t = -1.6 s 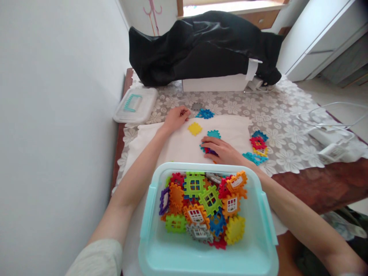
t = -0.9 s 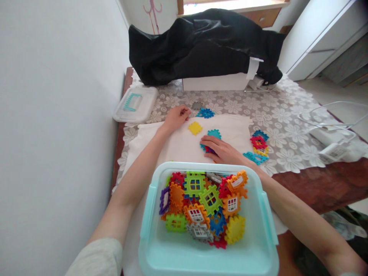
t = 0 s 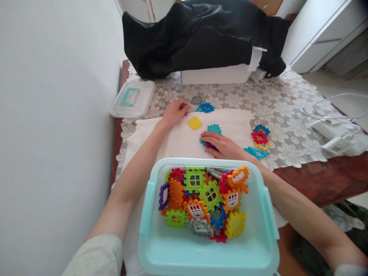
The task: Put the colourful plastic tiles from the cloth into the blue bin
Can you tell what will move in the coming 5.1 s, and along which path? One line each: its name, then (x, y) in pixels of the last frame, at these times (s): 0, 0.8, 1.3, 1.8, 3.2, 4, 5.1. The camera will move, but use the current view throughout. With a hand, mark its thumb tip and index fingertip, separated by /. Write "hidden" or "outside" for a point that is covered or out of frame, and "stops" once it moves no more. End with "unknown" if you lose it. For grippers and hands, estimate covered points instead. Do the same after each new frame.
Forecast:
red window tile: (208, 144) (209, 145) (208, 147) (208, 146) (211, 141) (223, 135) (229, 156)
purple window tile: (213, 146) (214, 147) (214, 148) (214, 147) (218, 143) (228, 139) (236, 156)
teal square tile: (214, 129) (214, 129) (210, 132) (206, 134) (204, 136) (215, 135) (222, 161)
right hand: (205, 149)/(199, 141) (205, 150)/(198, 142) (204, 154)/(198, 145) (203, 155)/(198, 144) (206, 147)/(203, 136) (218, 146)/(214, 130) (234, 172)/(216, 152)

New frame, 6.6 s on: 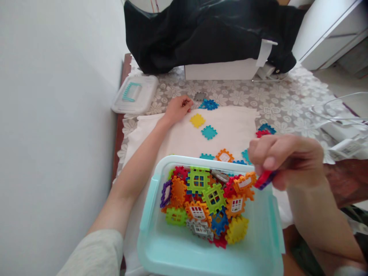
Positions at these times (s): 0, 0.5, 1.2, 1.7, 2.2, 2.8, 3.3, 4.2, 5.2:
red window tile: (263, 178) (221, 182) stops
purple window tile: (267, 180) (245, 185) stops
teal square tile: (209, 133) (209, 133) (204, 138) (203, 141) (209, 144) (218, 144) (218, 143) (218, 143) hidden
right hand: (273, 193)/(266, 170) (253, 178)/(222, 161) (206, 153)/(202, 142) (205, 157)/(200, 146) (208, 150)/(204, 140) (213, 143)/(206, 140) (207, 155)/(198, 145) (211, 145)/(207, 138) (205, 157)/(199, 146)

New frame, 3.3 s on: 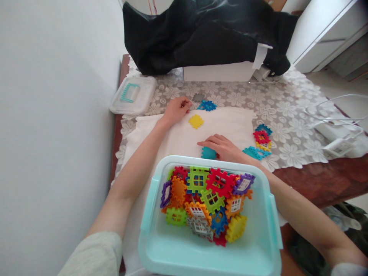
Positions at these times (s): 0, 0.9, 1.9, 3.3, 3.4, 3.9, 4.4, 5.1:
teal square tile: (209, 154) (210, 153) (209, 153) (223, 150) (224, 150) (226, 150) (217, 147) (216, 148)
right hand: (206, 156)/(197, 146) (210, 146)/(206, 138) (204, 157)/(198, 147) (218, 155)/(214, 145) (219, 155)/(215, 145) (222, 153)/(218, 146) (215, 150)/(208, 147) (212, 150)/(207, 145)

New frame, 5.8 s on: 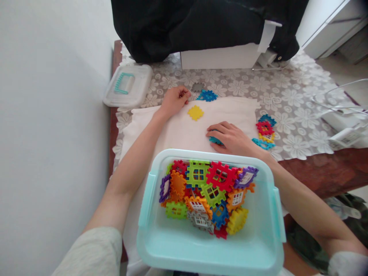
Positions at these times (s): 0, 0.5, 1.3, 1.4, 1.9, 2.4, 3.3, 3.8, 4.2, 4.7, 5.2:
teal square tile: (215, 140) (216, 141) (224, 127) (228, 122) (237, 178) (225, 226) stops
orange window tile: hidden hidden (218, 129) (225, 125) (226, 152) (227, 192) stops
teal square tile: (258, 142) (258, 142) (258, 142) (258, 142) (258, 142) (258, 142) (258, 142) (249, 147) (246, 150) (246, 152) (248, 154)
right hand: (211, 143)/(207, 138) (211, 143)/(206, 138) (217, 132)/(214, 121) (225, 129)/(222, 116) (251, 205)/(221, 182) (217, 128)/(217, 109) (213, 135)/(210, 134) (230, 126)/(236, 132) (224, 138)/(225, 137) (231, 147)/(222, 142) (236, 152)/(220, 147)

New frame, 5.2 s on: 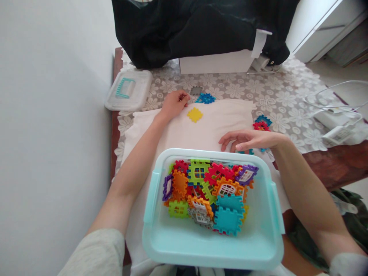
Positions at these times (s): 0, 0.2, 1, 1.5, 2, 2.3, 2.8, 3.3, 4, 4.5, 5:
right hand: (234, 150)/(219, 147) (239, 153)/(220, 148) (238, 156)/(216, 151) (233, 153)/(215, 148) (227, 152)/(213, 147) (225, 151)/(213, 147) (223, 151)/(212, 147) (222, 151)/(212, 147) (221, 151)/(212, 147) (221, 150)/(212, 147) (221, 153)/(213, 149)

